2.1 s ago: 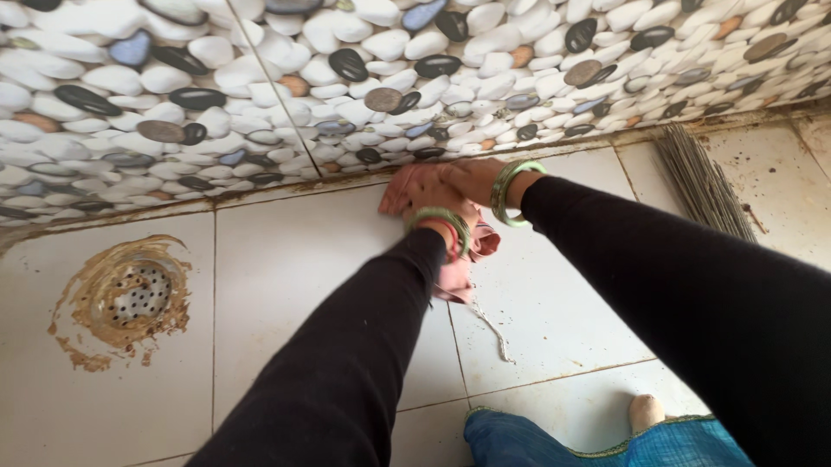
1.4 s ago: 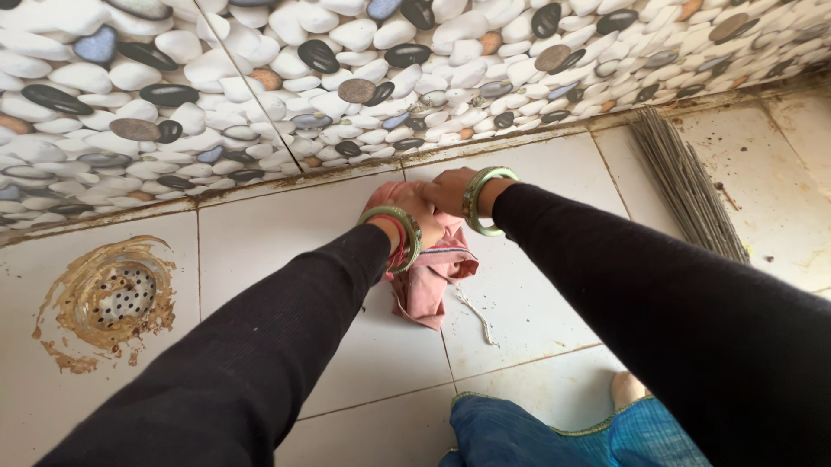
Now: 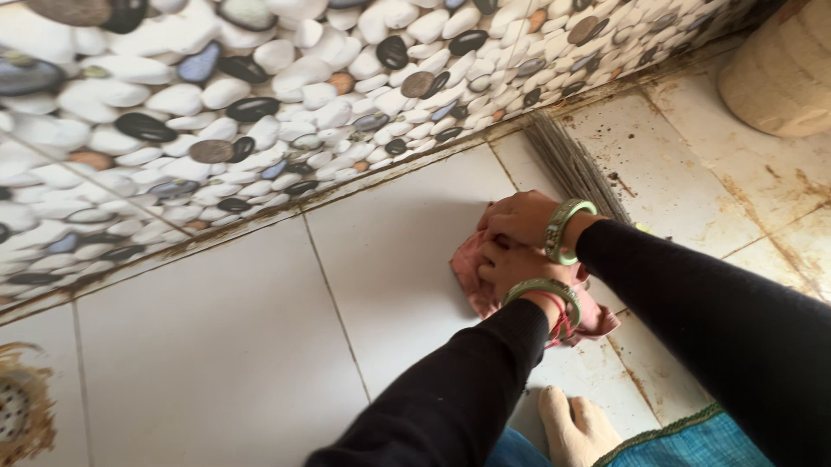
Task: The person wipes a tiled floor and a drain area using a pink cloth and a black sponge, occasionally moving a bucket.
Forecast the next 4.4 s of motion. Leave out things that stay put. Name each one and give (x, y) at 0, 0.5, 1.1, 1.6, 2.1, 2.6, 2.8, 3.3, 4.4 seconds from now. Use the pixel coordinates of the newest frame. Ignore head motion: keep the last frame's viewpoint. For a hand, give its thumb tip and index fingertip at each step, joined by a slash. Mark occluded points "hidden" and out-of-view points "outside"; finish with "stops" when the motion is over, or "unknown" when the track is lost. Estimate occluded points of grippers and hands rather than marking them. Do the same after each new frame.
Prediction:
pink cloth: (526, 279) (605, 212) (765, 20) (786, 9) outside outside outside outside outside
left hand: (579, 257)/(505, 238) (648, 177)/(594, 167) outside outside outside outside outside outside outside
right hand: (499, 237)/(491, 238) (593, 154)/(582, 157) outside outside outside outside outside outside outside

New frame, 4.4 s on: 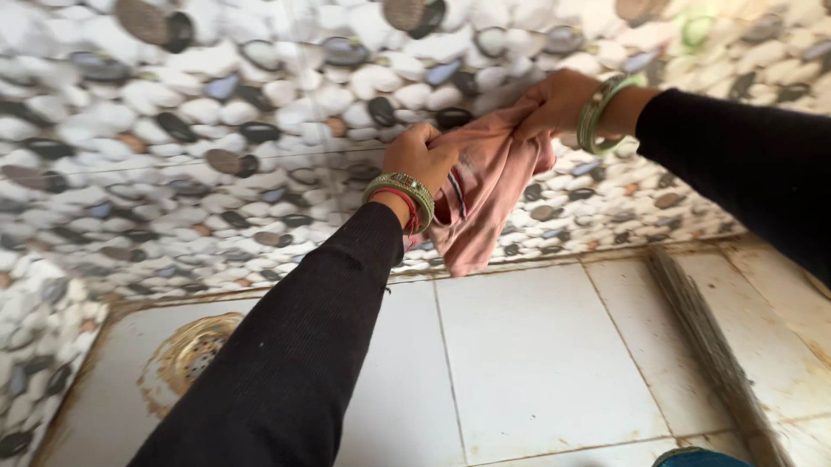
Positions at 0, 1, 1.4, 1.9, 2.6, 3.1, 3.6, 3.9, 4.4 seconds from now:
pink cloth: (484, 179) (285, 341) (270, 364) (355, 357) (241, 354) (294, 361) (237, 339) (193, 343) (165, 345)
left hand: (452, 146)/(444, 151) (267, 374)/(264, 374) (314, 350)/(293, 317) (401, 367)/(395, 320) (289, 344)/(276, 312) (342, 365)/(332, 327) (274, 343)/(278, 312) (231, 338)/(231, 309) (202, 327)/(187, 305)
right hand: (520, 138)/(521, 128) (336, 344)/(329, 344) (374, 320)/(361, 320) (370, 312)/(386, 283) (366, 331)/(378, 313) (346, 332)/(359, 304) (313, 339)/(327, 303) (306, 337)/(326, 300) (302, 332)/(322, 297)

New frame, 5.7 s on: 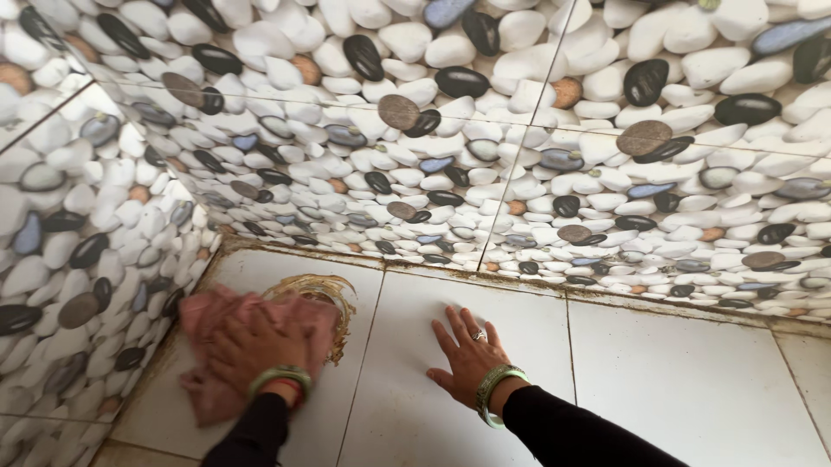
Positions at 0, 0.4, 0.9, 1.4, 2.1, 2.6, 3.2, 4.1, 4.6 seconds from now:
pink cloth: (253, 344) (278, 317) (213, 356) (278, 400) (426, 329) (311, 320) (212, 333) (387, 300) (443, 310)
left hand: (290, 308)/(249, 305) (325, 307)/(306, 271) (250, 315)/(211, 302) (298, 353)/(260, 363) (465, 327)/(455, 292) (332, 308)/(315, 276) (254, 282)/(206, 299) (427, 276)/(389, 266) (494, 309)/(475, 278)
right hand: (430, 372)/(437, 322) (423, 373)/(436, 323) (425, 381)/(432, 328) (477, 415)/(473, 353) (490, 409)/(499, 346) (484, 401)/(486, 341) (487, 391)/(492, 338) (483, 376)/(495, 329) (489, 379)/(505, 328)

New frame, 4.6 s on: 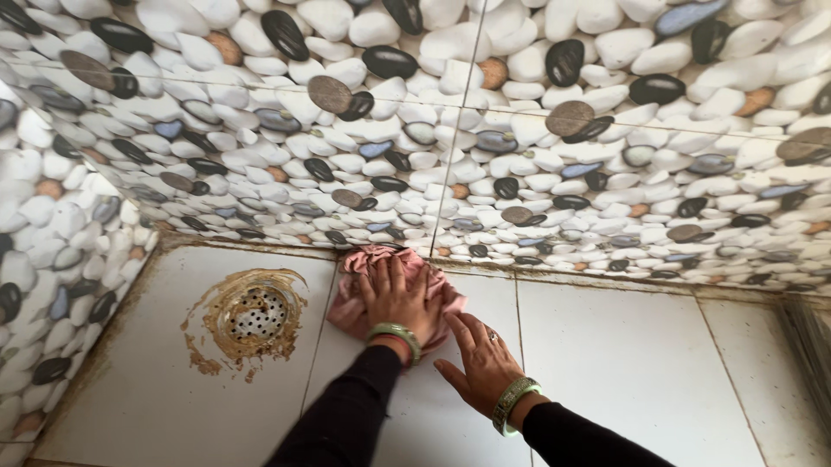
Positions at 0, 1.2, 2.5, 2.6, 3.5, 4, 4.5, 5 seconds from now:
pink cloth: (393, 298) (362, 362) (435, 314) (416, 315) (346, 389) (402, 396) (453, 332) (492, 323)
left hand: (442, 294)/(424, 265) (409, 351)/(382, 320) (474, 332)/(472, 296) (458, 328)/(452, 293) (384, 414)/(381, 363) (449, 419)/(434, 357) (498, 349)/(490, 308) (541, 338)/(534, 304)
right hand: (438, 362)/(453, 312) (441, 364)/(457, 321) (463, 350)/(477, 311) (459, 352)/(470, 314) (425, 361)/(437, 324) (450, 359)/(460, 325) (485, 353)/(492, 317) (536, 340)/(540, 318)

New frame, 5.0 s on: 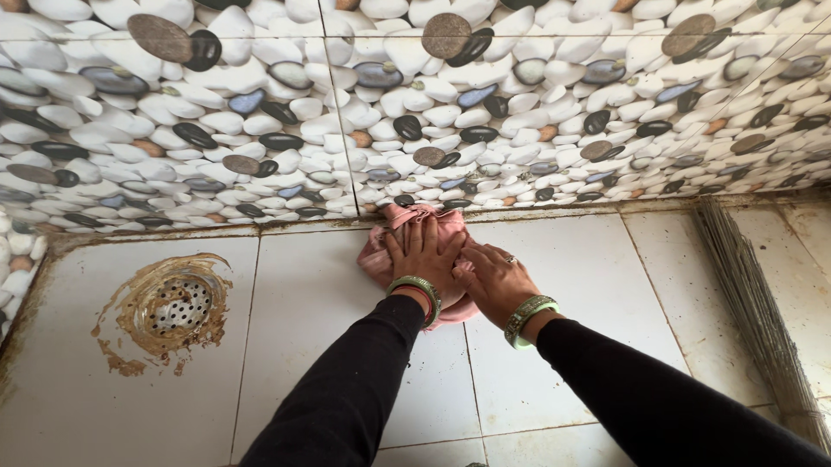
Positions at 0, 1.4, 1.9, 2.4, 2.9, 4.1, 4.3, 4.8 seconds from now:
pink cloth: (419, 262) (456, 264) (346, 284) (311, 333) (349, 375) (487, 360) (491, 351) (482, 307)
left hand: (468, 268)/(461, 235) (446, 240)/(458, 226) (318, 267)/(320, 244) (294, 328)/(283, 313) (336, 378)/(334, 355) (485, 389)/(478, 372) (484, 375)/(475, 359) (462, 313)/(448, 299)
right hand: (460, 271)/(465, 249) (451, 279)/(466, 246) (358, 308)/(368, 259) (325, 347)/(306, 295) (340, 351)/(318, 325) (449, 327)/(444, 330) (451, 322)/(447, 320) (477, 304)/(440, 274)

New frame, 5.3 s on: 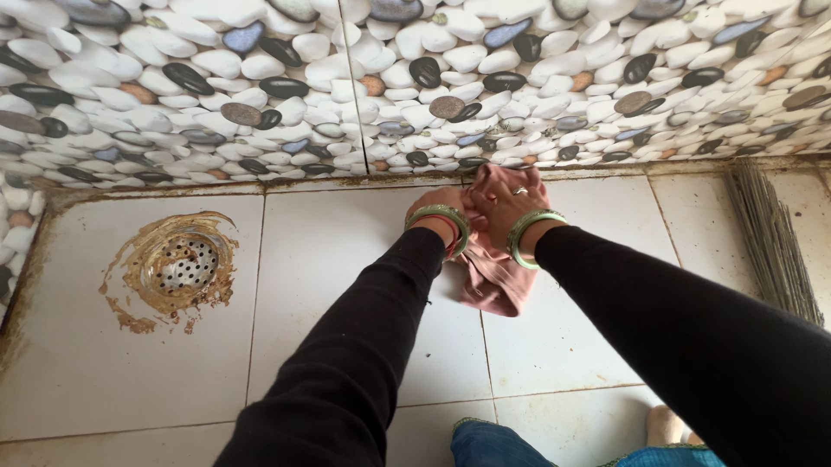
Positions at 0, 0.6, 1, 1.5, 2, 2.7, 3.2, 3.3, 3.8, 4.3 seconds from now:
pink cloth: (488, 241) (491, 212) (488, 235) (485, 284) (473, 326) (533, 298) (518, 261) (516, 260) (521, 259) (337, 299)
left hand: (472, 231)/(458, 218) (474, 197)/(472, 177) (468, 219)/(471, 199) (466, 263)/(464, 241) (474, 358)/(466, 318) (555, 303)/(512, 261) (525, 251)/(503, 218) (528, 251)/(506, 217) (518, 232)/(511, 215) (327, 285)/(305, 262)
right hand: (475, 237)/(467, 196) (487, 204)/(495, 167) (493, 229)/(493, 197) (485, 278)/(478, 237) (469, 323)/(447, 282) (543, 285)/(526, 247) (528, 249)/(518, 217) (530, 252)/(515, 219) (530, 246)/(523, 207) (346, 300)/(314, 266)

